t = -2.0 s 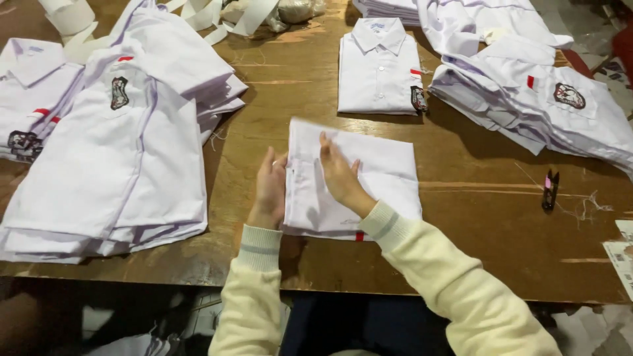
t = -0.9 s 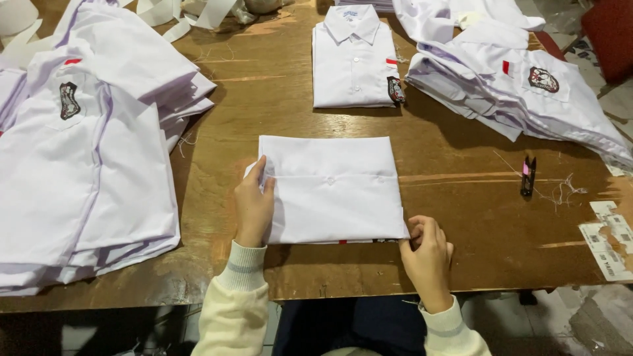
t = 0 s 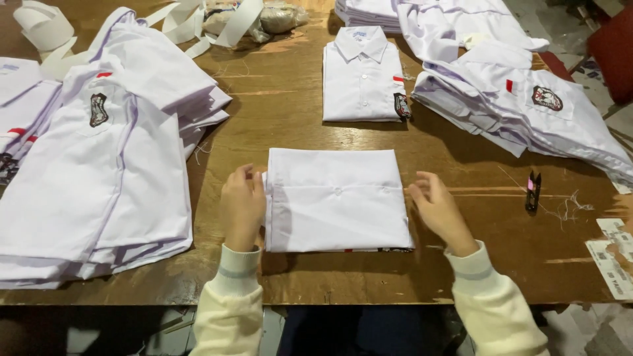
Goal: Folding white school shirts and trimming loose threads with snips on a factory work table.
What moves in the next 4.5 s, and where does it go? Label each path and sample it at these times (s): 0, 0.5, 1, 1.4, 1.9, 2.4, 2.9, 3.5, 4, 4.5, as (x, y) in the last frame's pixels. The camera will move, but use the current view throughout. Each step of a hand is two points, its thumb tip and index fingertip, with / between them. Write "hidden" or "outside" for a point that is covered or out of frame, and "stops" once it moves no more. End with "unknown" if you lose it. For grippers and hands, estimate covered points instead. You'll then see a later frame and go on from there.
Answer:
left hand: (262, 176)/(255, 170) (317, 203)/(302, 178) (310, 197)/(296, 174) (331, 170)/(322, 146) (324, 177)/(313, 157) (308, 172)/(294, 153) (309, 173)/(290, 152) (275, 159)/(268, 161) (277, 168)/(271, 160) (286, 199)/(277, 193)
right hand: (408, 190)/(411, 179) (351, 211)/(366, 181) (360, 201)/(370, 175) (347, 164)/(358, 138) (336, 178)/(345, 158) (338, 175)/(361, 154) (343, 172)/(375, 151) (393, 159)/(396, 155) (397, 158)/(400, 153) (373, 180)/(378, 173)

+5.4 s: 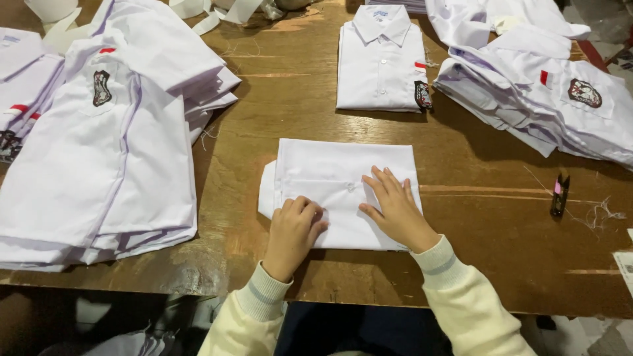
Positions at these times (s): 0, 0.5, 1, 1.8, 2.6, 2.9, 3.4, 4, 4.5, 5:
folded white school shirt: (346, 194) (343, 195) (343, 195) (343, 195) (343, 195) (343, 195) (343, 195) (343, 195) (341, 195) (367, 144)
left hand: (326, 223)/(318, 217) (310, 213)/(303, 213) (215, 141)/(215, 144) (356, 176)/(355, 152) (322, 167)/(303, 145) (301, 163)/(299, 140) (328, 207)/(317, 178) (320, 202)/(310, 175) (325, 230)/(321, 205) (318, 158)/(333, 161)
right hand: (361, 206)/(364, 179) (358, 208)/(361, 182) (356, 206)/(359, 181) (355, 180)/(352, 157) (368, 164)/(400, 149) (376, 167)/(404, 152) (356, 217)/(374, 187) (381, 204)/(393, 182) (397, 192)/(413, 182) (409, 152)/(418, 144)

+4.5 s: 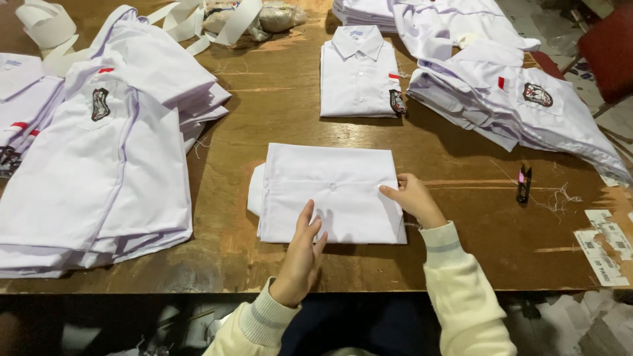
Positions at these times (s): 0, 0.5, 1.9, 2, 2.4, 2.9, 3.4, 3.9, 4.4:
folded white school shirt: (330, 193) (350, 138) (364, 204) (364, 203) (365, 205) (365, 202) (362, 200) stops
left hand: (316, 218)/(312, 198) (307, 154)/(321, 156) (309, 157)/(299, 137) (314, 152)/(312, 142) (315, 148)/(313, 145) (314, 149)/(312, 145) (316, 145)/(315, 146) (312, 145)/(309, 148) (315, 144)/(313, 142)
right hand: (381, 187)/(396, 178) (385, 139)/(393, 133) (404, 201)/(398, 188) (405, 162)/(403, 153) (385, 144)/(384, 141) (385, 141)/(392, 138) (334, 138)/(339, 137) (328, 143)/(338, 142) (329, 142)/(338, 139)

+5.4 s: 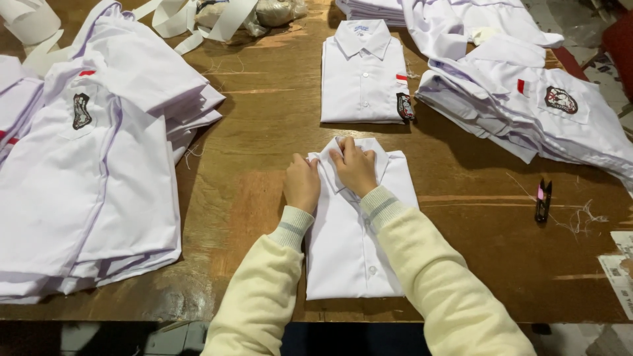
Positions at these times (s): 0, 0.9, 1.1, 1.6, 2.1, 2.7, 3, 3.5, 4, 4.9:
left hand: (313, 160)/(305, 167) (308, 168)/(308, 161) (306, 164)/(306, 161) (335, 168)/(333, 150) (337, 170)/(332, 145) (359, 165)/(363, 158) (372, 166)/(362, 165) (367, 162)/(361, 167) (377, 156)/(367, 161) (371, 157)/(376, 154)
right hand: (328, 150)/(340, 150) (328, 149)/(339, 151) (334, 146)/(342, 140) (311, 268)/(316, 229) (318, 266)/(321, 225) (359, 210)/(366, 181) (364, 207)/(385, 180) (364, 201)/(379, 175) (404, 155)/(408, 142) (385, 182)/(389, 168)

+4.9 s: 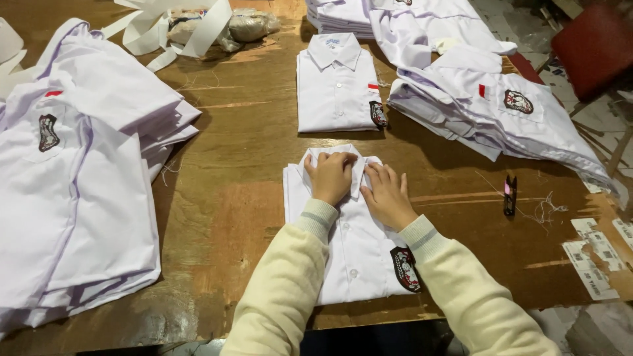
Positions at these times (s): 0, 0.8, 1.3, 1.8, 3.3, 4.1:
left hand: (348, 164)/(352, 160) (340, 173)/(333, 162) (337, 192)/(329, 193) (334, 188)/(329, 188) (322, 185)/(312, 163) (352, 258)/(347, 226)
right hand: (363, 187)/(366, 173) (338, 251)/(341, 218) (334, 252)/(338, 219) (336, 251)/(338, 219) (348, 202)/(361, 177) (355, 263)/(367, 230)

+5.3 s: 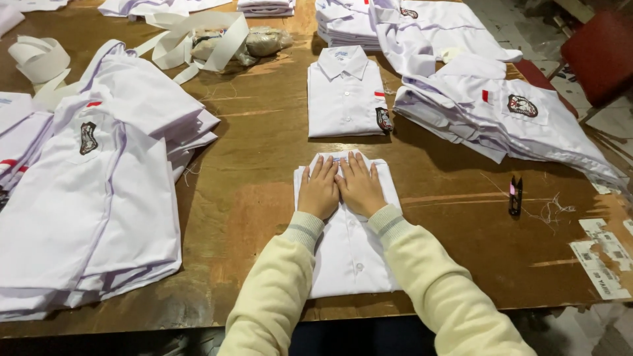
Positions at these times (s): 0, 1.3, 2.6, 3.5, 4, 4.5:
left hand: (335, 180)/(338, 163) (338, 202)/(327, 179) (344, 255)/(324, 227) (311, 240)/(295, 242) (300, 234)/(289, 226) (310, 229)/(305, 217)
right hand: (336, 176)/(340, 161) (344, 204)/(362, 172) (369, 256)/(387, 224) (390, 234)/(402, 225) (393, 231)/(396, 225) (402, 220)/(393, 211)

